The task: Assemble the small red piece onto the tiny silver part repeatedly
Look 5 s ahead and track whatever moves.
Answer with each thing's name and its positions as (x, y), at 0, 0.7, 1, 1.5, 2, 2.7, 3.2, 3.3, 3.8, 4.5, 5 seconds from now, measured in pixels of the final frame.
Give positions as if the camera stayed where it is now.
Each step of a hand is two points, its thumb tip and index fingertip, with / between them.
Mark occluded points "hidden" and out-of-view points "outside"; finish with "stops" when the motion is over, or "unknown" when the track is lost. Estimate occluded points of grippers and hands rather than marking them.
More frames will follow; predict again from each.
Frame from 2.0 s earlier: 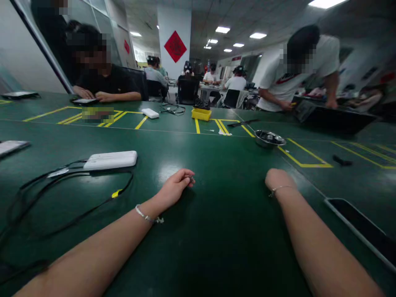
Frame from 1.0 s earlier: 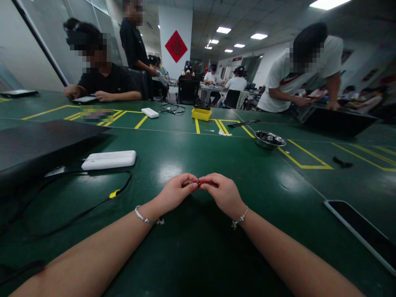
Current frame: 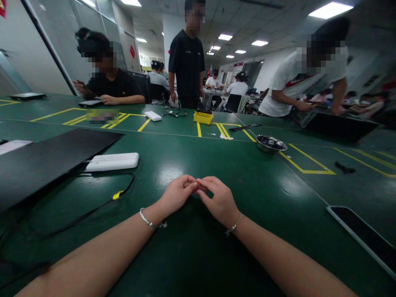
left hand: (199, 184)/(199, 186) (200, 186)/(202, 190) (201, 186)/(202, 190) (199, 188)/(201, 182) (200, 190)/(200, 182) (199, 188)/(199, 181) (197, 189)/(197, 181) (196, 189)/(198, 182) (196, 190)/(198, 183) (197, 194)/(203, 186) (198, 195)/(203, 187)
right hand: (201, 191)/(196, 183) (201, 193)/(196, 186) (201, 192)/(200, 189) (201, 192)/(200, 187) (201, 193)/(200, 188) (202, 191)/(203, 187) (267, 181)/(272, 183) (272, 182)/(278, 185) (265, 177)/(271, 176) (271, 182)/(263, 173) (276, 184)/(273, 183)

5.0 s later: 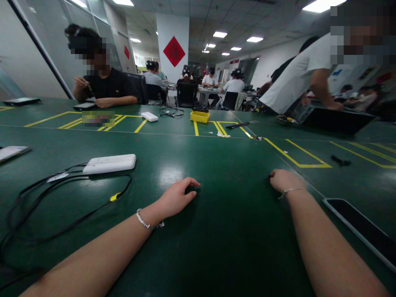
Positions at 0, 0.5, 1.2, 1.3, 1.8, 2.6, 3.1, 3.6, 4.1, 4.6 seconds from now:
small red piece: hidden (277, 182) (236, 183) (231, 183) (200, 184) stops
tiny silver part with pink body: hidden (203, 187) (190, 181) (189, 181) (194, 183) (197, 185) stops
left hand: (195, 193)/(200, 186) (197, 190)/(199, 183) (189, 180)/(192, 176) (189, 179)/(191, 176) (192, 182)/(195, 181) (196, 184)/(197, 184) (195, 185)/(196, 186) stops
right hand: (273, 180)/(270, 179) (205, 190)/(202, 184) (275, 182)/(272, 182) (270, 181)/(267, 183) (205, 186)/(199, 186) stops

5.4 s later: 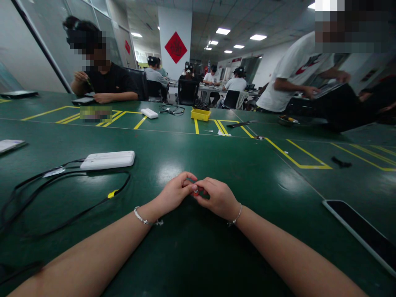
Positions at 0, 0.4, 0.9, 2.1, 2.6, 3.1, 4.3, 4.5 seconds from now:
left hand: (196, 186)/(197, 181) (198, 190)/(199, 184) (197, 192)/(197, 181) (198, 191)/(198, 181) (194, 187)/(195, 178) (193, 189)/(197, 184) (195, 193)/(200, 189) (194, 194)/(200, 189)
right hand: (196, 195)/(195, 189) (198, 195)/(197, 191) (198, 195)/(197, 187) (199, 194)/(197, 190) (260, 176)/(261, 177) unknown

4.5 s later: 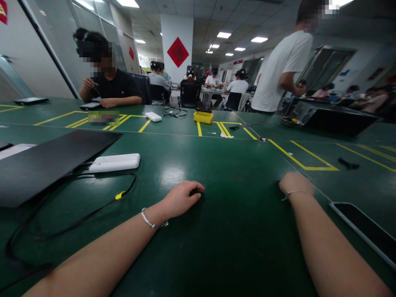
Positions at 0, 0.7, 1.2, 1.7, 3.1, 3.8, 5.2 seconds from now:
small red piece: hidden (292, 187) (292, 187) hidden (207, 186) (207, 185) hidden
left hand: (199, 195)/(205, 191) (202, 193)/(201, 196) (201, 191)/(203, 192) (198, 187)/(200, 189) (199, 187)/(201, 191) (200, 186)/(201, 191) (202, 193)/(199, 200)
right hand: (285, 182)/(284, 183) (206, 193)/(198, 189) (204, 197)/(199, 182) (285, 180)/(285, 181) (208, 189)/(206, 187) (208, 187)/(205, 185) (202, 198)/(201, 193)

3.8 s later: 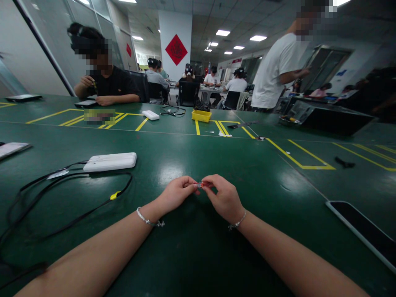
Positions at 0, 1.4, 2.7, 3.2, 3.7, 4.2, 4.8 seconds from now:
left hand: (197, 185)/(198, 190) (199, 192)/(196, 199) (196, 195)/(197, 199) (198, 193)/(198, 198) (198, 189)/(197, 197) (200, 192)/(201, 183) (198, 189)/(201, 188)
right hand: (206, 187)/(203, 184) (199, 198)/(198, 192) (199, 200)/(199, 192) (200, 196)/(200, 191) (199, 196)/(198, 188) (200, 196)/(196, 189) (201, 192)/(197, 186)

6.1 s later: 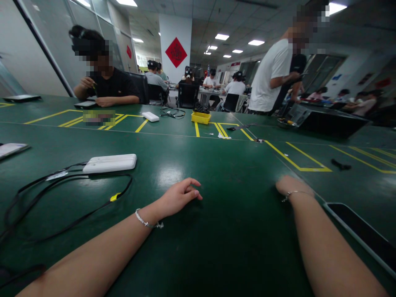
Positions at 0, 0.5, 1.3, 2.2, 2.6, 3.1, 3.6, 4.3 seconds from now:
small red piece: (257, 188) (288, 189) (288, 189) (288, 189) (288, 189) hidden hidden (205, 185)
tiny silver part with pink body: (254, 186) (280, 184) hidden (231, 173) (198, 191) (190, 181) (193, 183) (197, 187)
left hand: (198, 192)/(200, 187) (196, 192)/(200, 182) (197, 193)/(201, 183) (198, 192)/(201, 184) (197, 190)/(199, 191) (189, 181)/(193, 178) (191, 182)/(194, 181) (196, 188)/(199, 186)
right hand: (282, 185)/(281, 186) (214, 188)/(212, 178) (279, 183)/(280, 183) (232, 177)/(229, 172) (203, 193)/(200, 184) (279, 184)/(276, 186) (282, 184)/(279, 185) (207, 188)/(204, 183)

